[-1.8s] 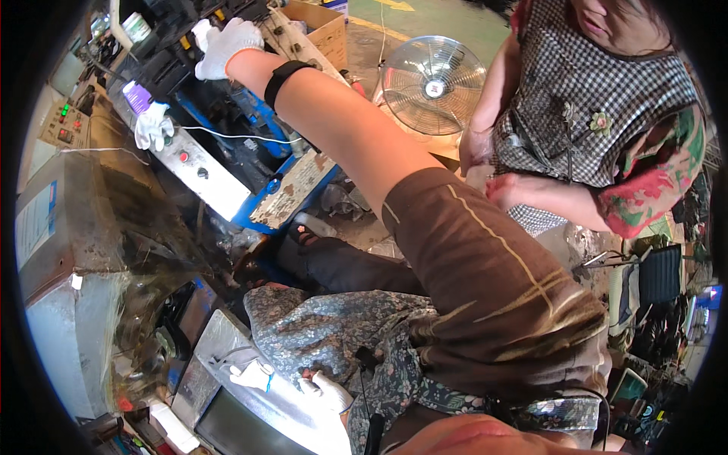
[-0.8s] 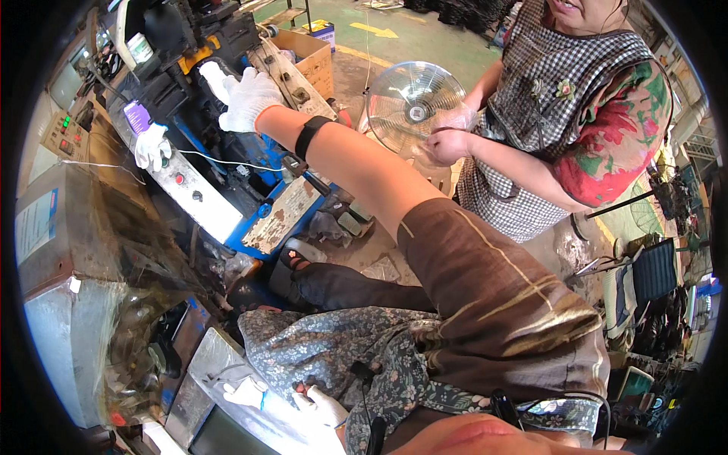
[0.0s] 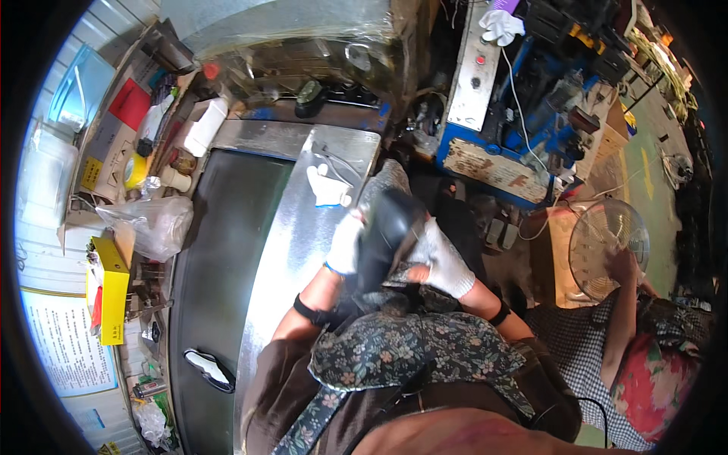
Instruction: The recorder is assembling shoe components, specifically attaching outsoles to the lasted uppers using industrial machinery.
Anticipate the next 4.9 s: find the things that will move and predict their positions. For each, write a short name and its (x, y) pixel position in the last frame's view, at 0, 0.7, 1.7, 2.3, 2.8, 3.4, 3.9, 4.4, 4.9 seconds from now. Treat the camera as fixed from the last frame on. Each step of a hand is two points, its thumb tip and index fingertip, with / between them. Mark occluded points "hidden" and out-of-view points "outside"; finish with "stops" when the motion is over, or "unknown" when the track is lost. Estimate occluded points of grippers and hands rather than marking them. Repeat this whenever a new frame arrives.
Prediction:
black lasted shoe with pale insole: (387, 239) (287, 219) (299, 81) (295, 82) stops
left hand: (356, 207)/(382, 203) (260, 253)/(274, 236) (302, 99)/(292, 88) (320, 95)/(311, 89) (324, 183)/(327, 175) (412, 286)/(417, 273) (412, 272)/(408, 265) stops
right hand: (398, 288)/(413, 212) (344, 265)/(330, 231) (370, 279)/(359, 266) (364, 258)/(350, 245) (362, 259)/(359, 250) (387, 269)/(378, 242) (386, 266)/(380, 249) stops

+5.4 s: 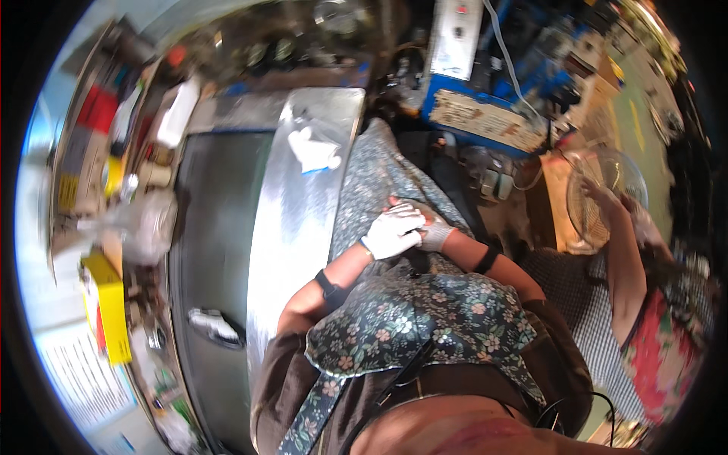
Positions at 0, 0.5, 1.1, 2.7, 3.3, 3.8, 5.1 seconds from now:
black lasted shoe with white insole: (216, 328) (216, 328) (216, 328) (216, 328) (216, 328) (216, 328) (400, 172)
left hand: (420, 238)/(423, 224) (424, 240)/(429, 220) (417, 242)/(418, 228) (427, 198)/(433, 176) (418, 210)/(419, 193) (422, 214)/(427, 194) (394, 218)/(351, 162)
right hand: (397, 214)/(388, 207) (401, 221)/(386, 203) (389, 232)/(377, 214) (369, 198)/(372, 189) (373, 246)/(367, 237) (426, 187)/(422, 184) (391, 120)/(383, 113)

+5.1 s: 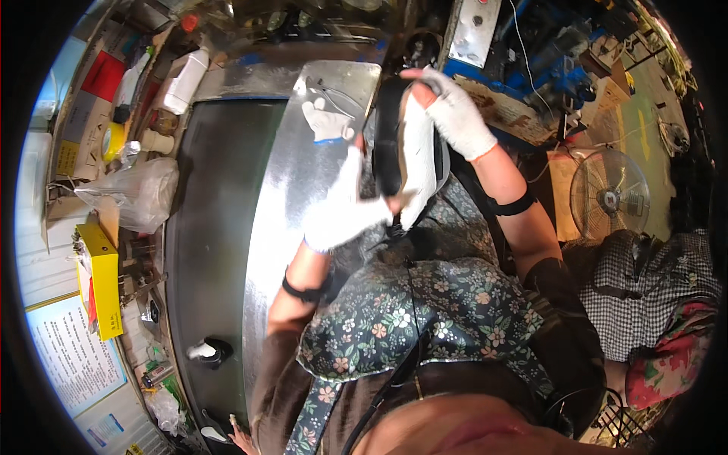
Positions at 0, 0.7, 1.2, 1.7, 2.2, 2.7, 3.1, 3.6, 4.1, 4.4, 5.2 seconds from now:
black lasted shoe with white insole: (407, 150) (396, 177) (389, 191) (393, 191) (367, 177) (369, 166) (408, 133) hidden (665, 51) (666, 56) hidden
left hand: (396, 200)/(355, 137) (379, 153)/(363, 120) (372, 161)/(363, 138) (370, 163)/(358, 132) (354, 146)/(345, 136) (360, 168)/(359, 162) (359, 133)/(369, 114) (391, 216)/(392, 203) (385, 211)/(388, 202) (385, 209)/(387, 199) (386, 213)/(389, 204)
right hand: (402, 95)/(393, 88) (407, 167)/(403, 155) (391, 164)/(398, 181) (418, 182)/(419, 188) (375, 176)/(390, 155) (381, 170)/(390, 145) (434, 162)/(426, 120) (604, 49)/(616, 32) (594, 48)/(604, 33) (595, 44)/(604, 30) (598, 16)/(607, 9)

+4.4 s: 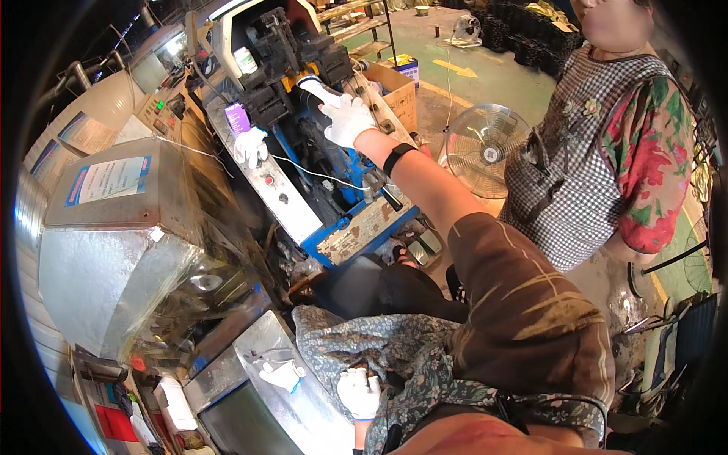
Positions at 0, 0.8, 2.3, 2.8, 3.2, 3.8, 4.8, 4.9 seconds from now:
black lasted shoe with white insole: (322, 97) (314, 79) (305, 76) (302, 77) (317, 92) (323, 208) (222, 321) (222, 321)
left hand: (371, 377)/(365, 371) (374, 378)/(369, 373) (371, 376)/(367, 370) (372, 376)/(368, 370) (375, 376)/(369, 371) (301, 373)/(326, 358) (255, 318)/(242, 315) (272, 328)/(267, 322)
right hand: (331, 127)/(324, 107) (312, 104)/(310, 87) (301, 92)/(303, 77) (301, 87)/(300, 68) (310, 109)/(307, 83) (363, 246)/(328, 213) (400, 342)/(394, 335) (395, 341)/(392, 333)

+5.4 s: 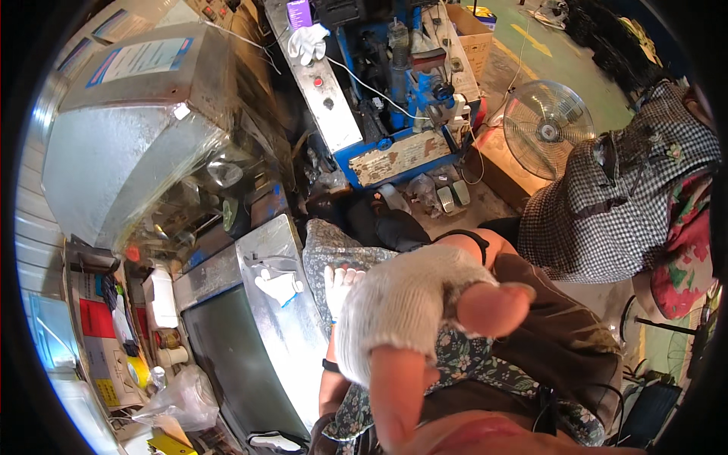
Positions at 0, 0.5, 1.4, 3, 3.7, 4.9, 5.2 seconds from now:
left hand: (366, 283)/(359, 277) (368, 283)/(360, 274) (370, 286)/(352, 267) (370, 282)/(364, 272) (352, 205)/(350, 203) (401, 262)/(400, 248) (400, 265)/(396, 253)
right hand: (529, 306)/(342, 413) (617, 316)/(380, 454) (582, 372)/outside (398, 274)/(395, 269) (403, 175)/(410, 178) (400, 206)/(398, 184) (400, 208)/(397, 186)

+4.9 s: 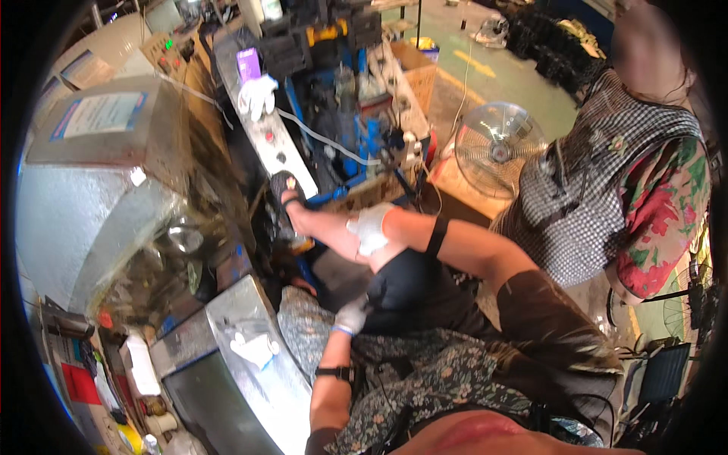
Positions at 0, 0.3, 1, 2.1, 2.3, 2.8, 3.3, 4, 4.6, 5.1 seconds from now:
left hand: (372, 306)/(369, 293) (372, 310)/(366, 299) (372, 307)/(365, 296) (373, 306)/(366, 294) (372, 306)/(366, 295) (371, 306)/(367, 297) (388, 303)/(385, 297) (391, 312)/(386, 306) stops
right hand: (363, 253)/(357, 232) (363, 255)/(357, 234) (362, 248)/(358, 232) (364, 243)/(359, 229) (357, 215)/(360, 206) (385, 178)/(395, 166) (385, 172)/(394, 172) stops

